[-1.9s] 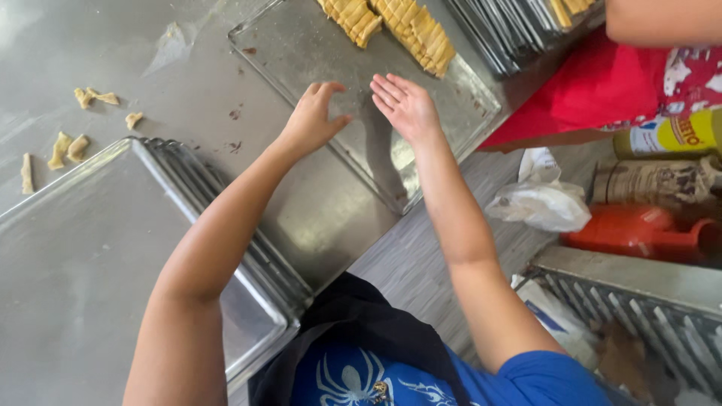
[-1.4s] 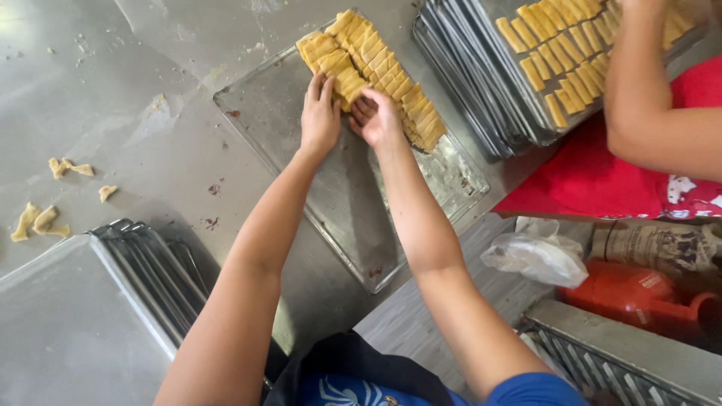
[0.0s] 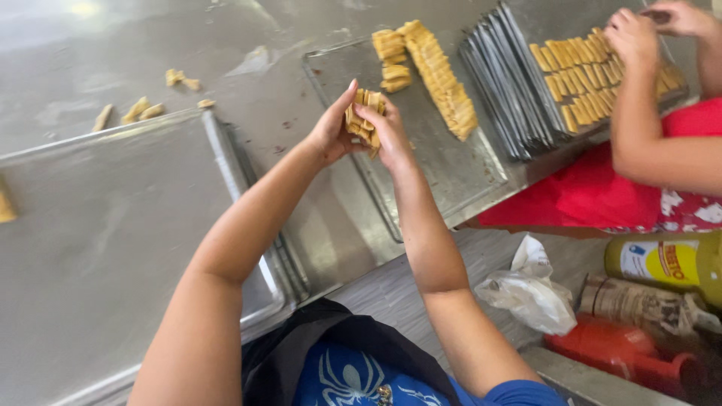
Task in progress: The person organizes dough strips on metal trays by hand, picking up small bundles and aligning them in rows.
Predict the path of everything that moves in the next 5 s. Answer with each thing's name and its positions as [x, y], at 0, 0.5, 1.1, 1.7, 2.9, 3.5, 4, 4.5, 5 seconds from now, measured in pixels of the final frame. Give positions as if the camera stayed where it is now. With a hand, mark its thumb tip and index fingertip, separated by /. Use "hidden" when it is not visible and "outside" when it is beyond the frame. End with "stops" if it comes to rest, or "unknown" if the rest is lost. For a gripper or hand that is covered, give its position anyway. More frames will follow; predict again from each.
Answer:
loose bundle of yellow dough strips: [365, 117] [122, 248] outside outside outside outside outside outside outside
yellow dough strip: hidden hidden [79, 300] [137, 279] outside stops
yellow dough strip: hidden hidden hidden hidden [28, 339] outside outside stops
yellow dough strip: hidden hidden hidden hidden hidden [60, 292] [83, 251] outside outside
yellow dough strip: hidden hidden hidden hidden hidden hidden hidden [16, 288] outside
left hand: [352, 83]/[377, 102] [198, 137]/[221, 106] [130, 188]/[128, 158] [120, 227]/[108, 189] [138, 227]/[114, 174] [175, 218]/[145, 162] [162, 205]/[142, 162] [160, 211]/[146, 171] [169, 200]/[160, 153]
right hand: [359, 103]/[360, 96] [218, 145]/[224, 116] [184, 185]/[164, 165] [218, 203]/[216, 193] [200, 217]/[191, 210] [186, 200]/[171, 184] [192, 157]/[187, 144] [200, 156]/[198, 146] [193, 196]/[177, 181]

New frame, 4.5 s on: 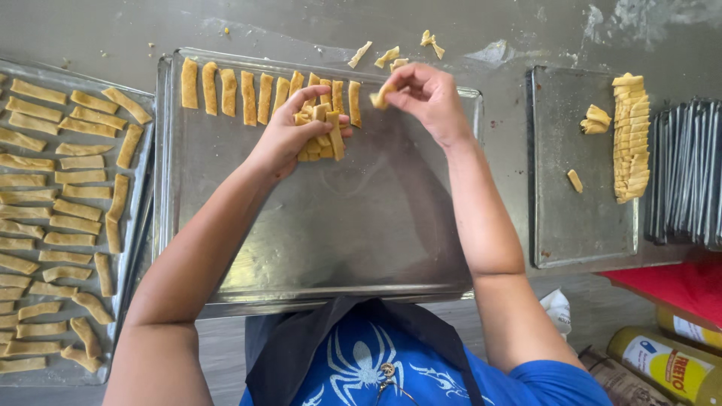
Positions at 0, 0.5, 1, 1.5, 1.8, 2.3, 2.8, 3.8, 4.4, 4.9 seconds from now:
loose bundle of yellow dough strips: [319, 132] [340, 129] [331, 126] [337, 134] [332, 135] [335, 130] [345, 134] [351, 136] [354, 138] [367, 134]
yellow dough strip: [382, 96] [351, 101] [319, 105] stops
yellow dough strip: hidden hidden [372, 105] [334, 103] stops
yellow dough strip: hidden hidden hidden [376, 90] [374, 113] [358, 102] stops
yellow dough strip: hidden hidden hidden hidden hidden [384, 107] [379, 106] [367, 105] stops
left hand: [326, 125]/[328, 89] [341, 119]/[347, 80] [345, 121]/[342, 90] [347, 124]/[345, 91] [335, 128]/[336, 87] [345, 116]/[342, 92] [350, 123]/[350, 84] [359, 129]/[356, 81] [352, 129]/[360, 83] [362, 92]/[388, 88]
right hand: [388, 97]/[390, 88] [361, 125]/[360, 107] [369, 132]/[375, 120] [380, 86]/[386, 79] [391, 126]/[378, 119] [393, 98]/[398, 90] [365, 122]/[367, 109] [399, 110]/[404, 98] [407, 121]/[410, 110] [363, 130]/[367, 119]

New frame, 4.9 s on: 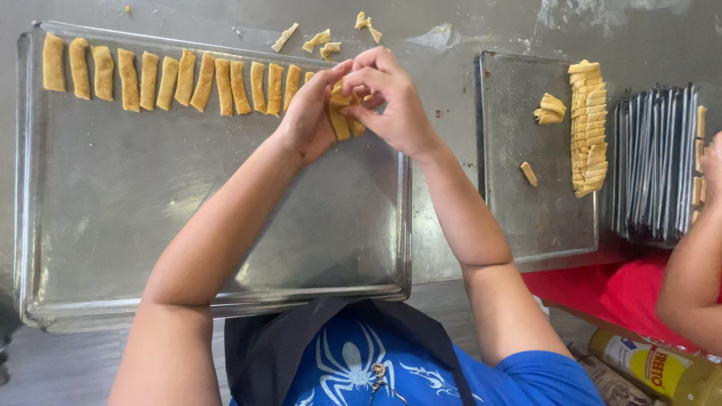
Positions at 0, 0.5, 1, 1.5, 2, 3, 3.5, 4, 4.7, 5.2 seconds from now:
loose bundle of yellow dough strips: [344, 113] [347, 117] [319, 123] [259, 123] [194, 117] hidden hidden hidden hidden hidden
thick stack of yellow dough strips: [589, 178] [589, 178] [589, 178] [589, 178] [589, 178] [589, 178] [589, 178] [589, 178] [589, 178] [675, 103]
yellow dough strip: [383, 99] [386, 84] stops
yellow dough strip: hidden [397, 108] [406, 90] stops
yellow dough strip: hidden [393, 93] [419, 97] [389, 42] stops
yellow dough strip: hidden hidden hidden hidden [193, 122] [152, 60] stops
yellow dough strip: hidden hidden hidden hidden hidden [232, 125] [189, 105] [142, 84] stops
yellow dough strip: hidden hidden hidden hidden hidden [159, 85] [117, 59] stops
left hand: [337, 67]/[365, 65] [343, 109]/[353, 66] [324, 120]/[323, 65] [256, 134]/[248, 54] [194, 118]/[193, 82] [212, 111]/[224, 97] [265, 101]/[275, 89] [415, 144]/[437, 128] [466, 167]/[485, 148] [461, 176]/[484, 150]
right hand: [339, 108]/[343, 96] [401, 84]/[408, 76] [428, 88]/[431, 81] [351, 101]/[350, 85] [225, 124]/[225, 114] [242, 113]/[240, 101] [293, 125]/[295, 103] [432, 158]/[442, 141] [515, 172]/[507, 173] [512, 135]/[518, 149]

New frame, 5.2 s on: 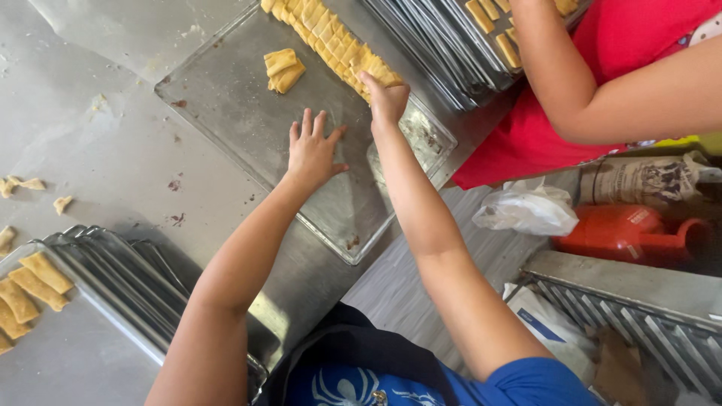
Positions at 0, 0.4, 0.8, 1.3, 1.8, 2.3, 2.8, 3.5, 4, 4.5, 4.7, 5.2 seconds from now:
thick stack of yellow dough strips: [384, 81] [388, 93] [342, 182] hidden outside outside outside outside outside outside outside outside
left hand: [347, 170]/[345, 125] [346, 172]/[343, 127] [317, 138]/[328, 123] [176, 306]/[195, 257] outside outside outside outside outside outside outside outside
right hand: [363, 70]/[385, 73] [371, 92]/[393, 88] [344, 146]/[353, 128] [238, 304]/[223, 265] [39, 231]/[59, 216] [49, 238]/[65, 216] [76, 225]/[103, 212] outside outside outside [86, 379]/[65, 376] outside

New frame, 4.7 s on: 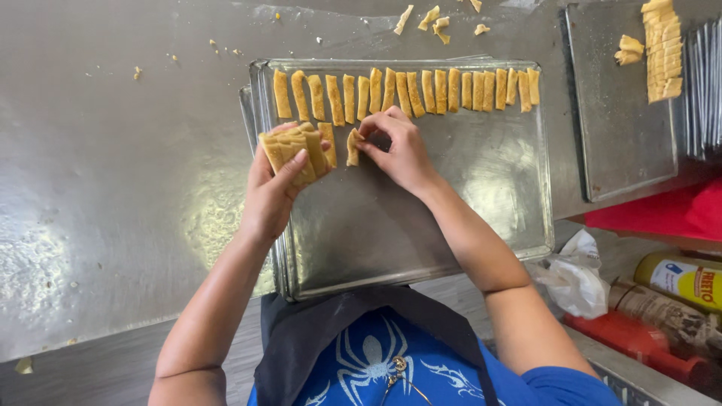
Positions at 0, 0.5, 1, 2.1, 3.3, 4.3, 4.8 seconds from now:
thick stack of yellow dough strips: [294, 155] [306, 163] [283, 160] [309, 131] [291, 133] [297, 154] [296, 158]
yellow dough strip: [353, 148] [340, 149] [327, 162] stops
yellow dough strip: hidden hidden [341, 176] [348, 164] hidden [323, 145] [323, 145]
left hand: [300, 154]/[293, 126] [311, 164]/[310, 132] [288, 158]/[283, 126] [320, 132]/[315, 108] [302, 130]/[298, 109] [305, 152]/[306, 128] [303, 157]/[301, 134]
right hand: [360, 145]/[363, 129] [346, 143]/[349, 135] [355, 170]/[356, 161] [331, 156]/[333, 141] [327, 164]/[322, 139] [357, 152]/[364, 143] [342, 157]/[341, 150]

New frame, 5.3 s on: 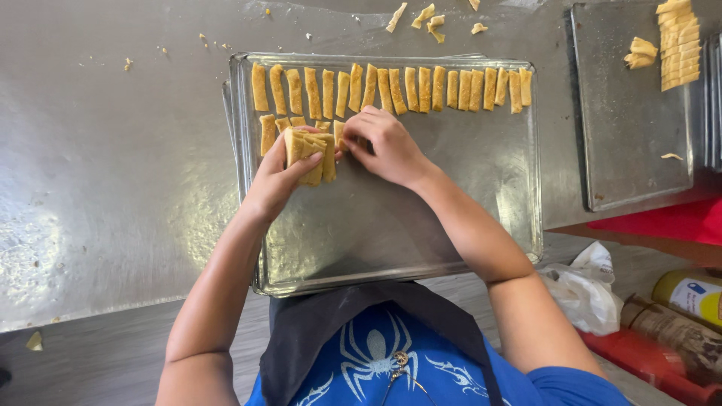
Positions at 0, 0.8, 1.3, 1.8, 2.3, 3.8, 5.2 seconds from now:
thick stack of yellow dough strips: [310, 156] [323, 139] [327, 144] [333, 141] [336, 140] [347, 154] [364, 135]
left hand: [317, 154]/[318, 132] [330, 138]/[330, 115] [329, 137]/[338, 118] [337, 134]/[345, 116] [340, 134]/[349, 119] [358, 156]/[357, 139] [360, 126]/[368, 106]
right hand: [346, 143]/[345, 138] [353, 149]/[355, 130] [368, 147]/[369, 131] [374, 152]/[380, 146] [359, 134]/[360, 119] [383, 145]/[389, 143] [384, 138]/[383, 114]

